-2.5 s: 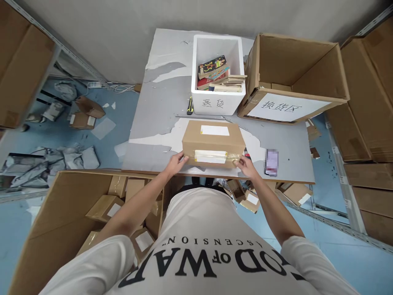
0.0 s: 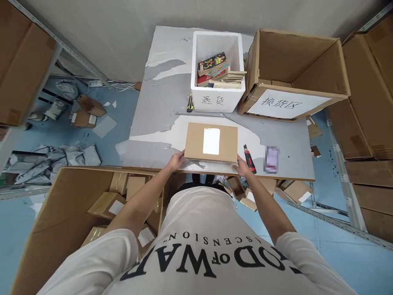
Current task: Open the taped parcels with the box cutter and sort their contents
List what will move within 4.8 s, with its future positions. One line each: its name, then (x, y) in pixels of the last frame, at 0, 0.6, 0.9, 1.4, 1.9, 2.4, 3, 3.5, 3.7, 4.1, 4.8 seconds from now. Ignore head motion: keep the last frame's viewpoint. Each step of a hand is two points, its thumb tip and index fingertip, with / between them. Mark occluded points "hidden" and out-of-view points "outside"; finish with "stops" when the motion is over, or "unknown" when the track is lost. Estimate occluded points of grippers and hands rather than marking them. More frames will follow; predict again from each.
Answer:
red and black box cutter: (249, 159) (249, 159) (250, 159) (250, 159) (228, 151) (200, 140) (222, 140) (255, 146) (264, 148) (248, 153) (250, 157)
left hand: (191, 157)/(190, 152) (188, 147)/(187, 151) (191, 140)/(187, 150) (191, 141)/(189, 147) (197, 154)/(197, 148) (203, 159)/(204, 149) (203, 157)/(204, 149) (202, 157)/(203, 148) (206, 158)/(204, 147) (215, 159)/(211, 134) unknown
right hand: (229, 165)/(230, 156) (236, 153)/(234, 155) (236, 144)/(235, 153) (245, 151)/(248, 150) unknown

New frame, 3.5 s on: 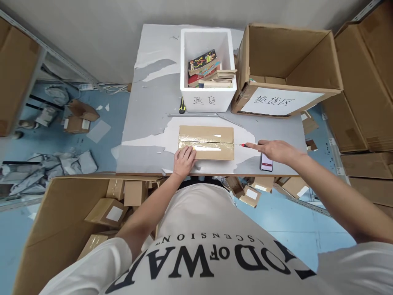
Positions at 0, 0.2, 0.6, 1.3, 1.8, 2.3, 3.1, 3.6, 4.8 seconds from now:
red and black box cutter: (249, 146) (262, 149) (249, 155) (247, 157) (262, 163) (237, 159) (223, 111) (224, 165) (232, 132)
left hand: (196, 160)/(196, 151) (200, 161)/(196, 150) (208, 162)/(203, 137) unknown
right hand: (263, 151)/(248, 145) (262, 156)/(257, 145) (244, 156)/(244, 146) (247, 161)/(245, 150) (257, 166)/(254, 160) (238, 161)/(238, 159) (227, 111)/(226, 110) (225, 168)/(225, 163) (233, 132)/(232, 130)

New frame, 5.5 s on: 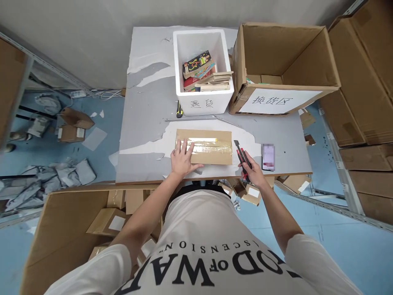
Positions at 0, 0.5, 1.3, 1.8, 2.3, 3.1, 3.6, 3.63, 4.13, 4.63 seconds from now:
red and black box cutter: (242, 159) (240, 158) (242, 171) (246, 156) (234, 163) stops
left hand: (203, 164)/(193, 144) (203, 164)/(193, 143) (204, 165)/(192, 145) (200, 164)/(194, 147) (199, 169)/(198, 157) (198, 174)/(198, 160) (180, 169)/(183, 136) (178, 168)/(183, 136) (176, 157)/(186, 139) (200, 159)/(196, 156)
right hand: (242, 162)/(244, 150) (241, 163)/(245, 152) (244, 178)/(240, 164) (247, 164)/(252, 156) (234, 147)/(240, 135) (211, 119)/(211, 115) (205, 161)/(204, 146) (205, 162)/(205, 148) (213, 172)/(207, 166) (211, 156)/(209, 153)

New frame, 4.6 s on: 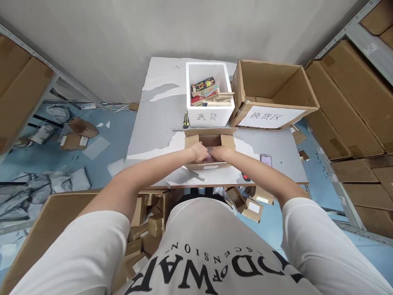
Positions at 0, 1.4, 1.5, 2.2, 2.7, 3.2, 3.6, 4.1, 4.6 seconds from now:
small taped cardboard parcel: (210, 149) (208, 153) (209, 153) (210, 155) (211, 152) (215, 160) stops
pink children's book: (209, 157) (206, 156) (207, 155) (209, 154) (208, 150) (213, 138) (215, 121) (215, 130) (214, 124)
translucent white wrapping sheet: hidden (208, 154) (210, 153) (213, 152) (213, 142) (226, 130) (257, 112) (249, 132) (253, 112)
left hand: (206, 163)/(201, 160) (199, 175)/(187, 148) (199, 175)/(187, 148) (203, 174)/(190, 149) (207, 169)/(193, 144) (195, 146)/(189, 136) (206, 141)/(201, 133) (204, 138)/(200, 129) (199, 129)/(195, 124)
right hand: (216, 160)/(214, 159) (212, 159)/(218, 148) (216, 156)/(221, 146) (228, 161)/(223, 156) (226, 147)/(220, 146) (238, 139)/(231, 138) (248, 133)/(245, 133) (236, 150)/(233, 142) (232, 136)/(233, 119)

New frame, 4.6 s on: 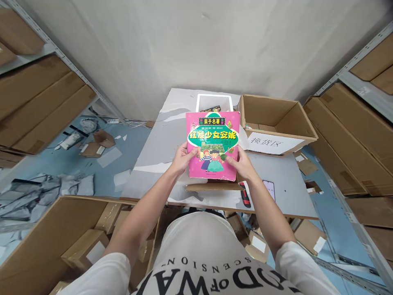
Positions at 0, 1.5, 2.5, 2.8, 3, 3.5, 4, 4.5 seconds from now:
pink children's book: (212, 146) (222, 154) (227, 160) (229, 161) (221, 142) (214, 151) (221, 155) (219, 141)
translucent white wrapping sheet: (243, 139) hidden (162, 180) stops
right hand: (227, 158)/(230, 143) (232, 163)/(232, 156) (257, 142)/(251, 133) (253, 131)/(254, 132) (246, 122)/(246, 120) (240, 126)/(234, 123) (241, 134)/(239, 129) (231, 115)/(230, 109)

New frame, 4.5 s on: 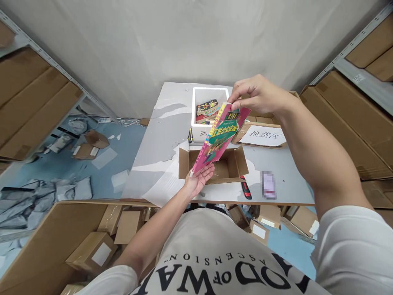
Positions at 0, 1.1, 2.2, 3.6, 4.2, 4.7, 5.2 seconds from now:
pink children's book: (220, 136) (215, 152) (222, 105) (210, 113) stops
left hand: (205, 166)/(208, 164) (210, 178)/(209, 178) (198, 161)/(200, 159) (196, 186)/(195, 180) (192, 185)/(186, 173) (193, 188)/(191, 183) unknown
right hand: (232, 108)/(231, 101) (218, 123)/(218, 123) (241, 102)/(243, 100) (230, 177)/(230, 174) (228, 187)/(230, 178) (225, 190)/(226, 184) (234, 182)/(233, 180)

